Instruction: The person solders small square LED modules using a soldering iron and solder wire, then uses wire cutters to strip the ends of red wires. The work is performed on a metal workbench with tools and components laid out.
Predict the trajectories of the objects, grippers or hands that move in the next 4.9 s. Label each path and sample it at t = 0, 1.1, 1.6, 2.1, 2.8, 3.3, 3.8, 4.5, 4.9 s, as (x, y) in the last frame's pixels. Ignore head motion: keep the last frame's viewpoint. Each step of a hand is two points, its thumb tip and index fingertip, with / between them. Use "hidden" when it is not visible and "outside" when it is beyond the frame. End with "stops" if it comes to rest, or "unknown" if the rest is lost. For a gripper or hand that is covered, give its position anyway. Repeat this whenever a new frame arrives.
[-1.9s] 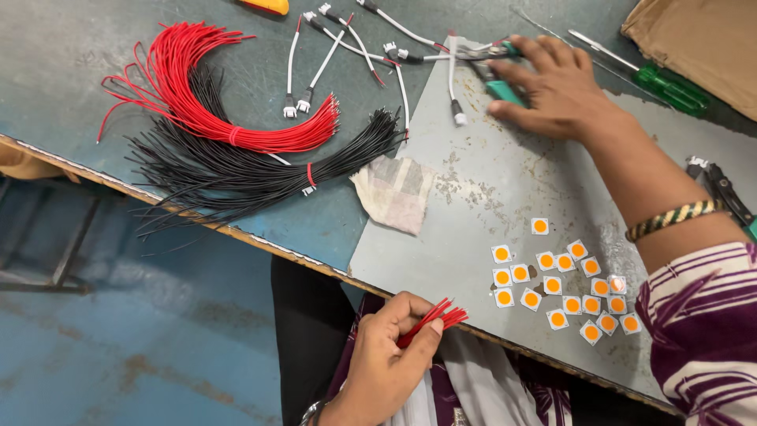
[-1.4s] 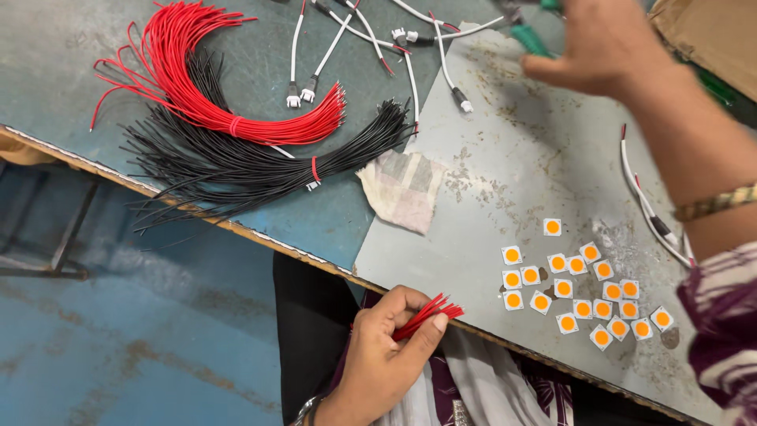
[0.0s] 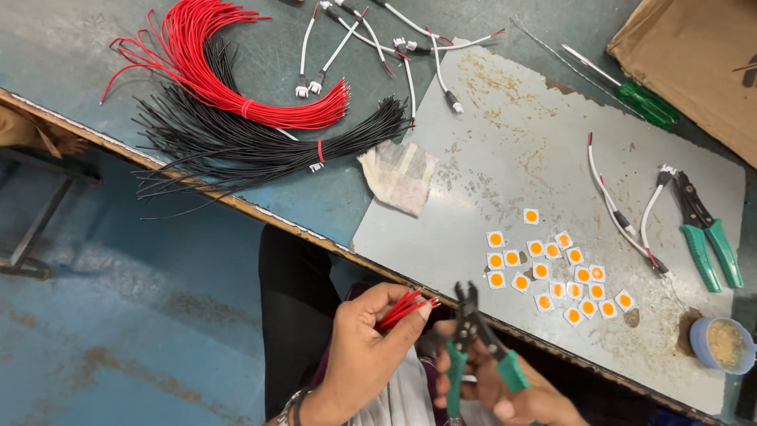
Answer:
green-handled wire cutters: (473, 337) (460, 350) (460, 349) (459, 337) (460, 344) (453, 348) (451, 350) (451, 352) (450, 356)
small bunch of red wires: (402, 310) (414, 332) (415, 332) (402, 314) (404, 304) (407, 323) (407, 325) stops
left hand: (424, 309)/(427, 304) (437, 329)/(434, 305) (441, 334)/(434, 304) (424, 311)/(425, 288) (414, 302)/(425, 299) (425, 321)/(430, 311) (421, 325)/(432, 312) (424, 323)/(430, 309) (416, 327)/(423, 313)
right hand: (510, 410)/(445, 327) (483, 420)/(443, 324) (483, 420)/(446, 325) (483, 410)/(440, 325) (479, 413)/(437, 331) (480, 418)/(434, 332) (474, 420)/(435, 332) (470, 423)/(436, 337) outside/(434, 340)

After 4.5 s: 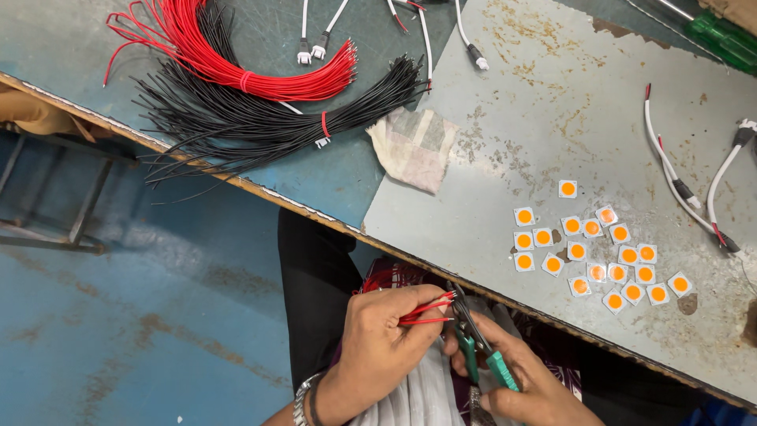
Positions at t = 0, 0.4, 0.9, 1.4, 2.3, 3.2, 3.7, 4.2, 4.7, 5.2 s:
green-handled wire cutters: (473, 334) (472, 338) (470, 339) (463, 339) (460, 338) (471, 333) (477, 323) (487, 319) (508, 320) (481, 323)
small bunch of red wires: (422, 312) (417, 313) (415, 313) (418, 313) (410, 309) (416, 287) (410, 279) (412, 277) (408, 280) (406, 306)
left hand: (441, 308)/(447, 294) (433, 312)/(440, 298) (429, 314)/(438, 296) (434, 311)/(442, 300) (424, 309)/(431, 308) (421, 286)/(430, 286) (413, 279)/(410, 284) (414, 273)/(423, 265) (415, 274)/(416, 267) (431, 288)/(435, 280)
right hand: (492, 408)/(458, 318) (490, 411)/(456, 321) (487, 410)/(454, 322) (490, 412)/(446, 329) (492, 414)/(439, 323) (497, 403)/(449, 311) (476, 318)/(451, 304) (487, 313)/(461, 298) (532, 315)/(490, 303) (513, 391)/(469, 301)

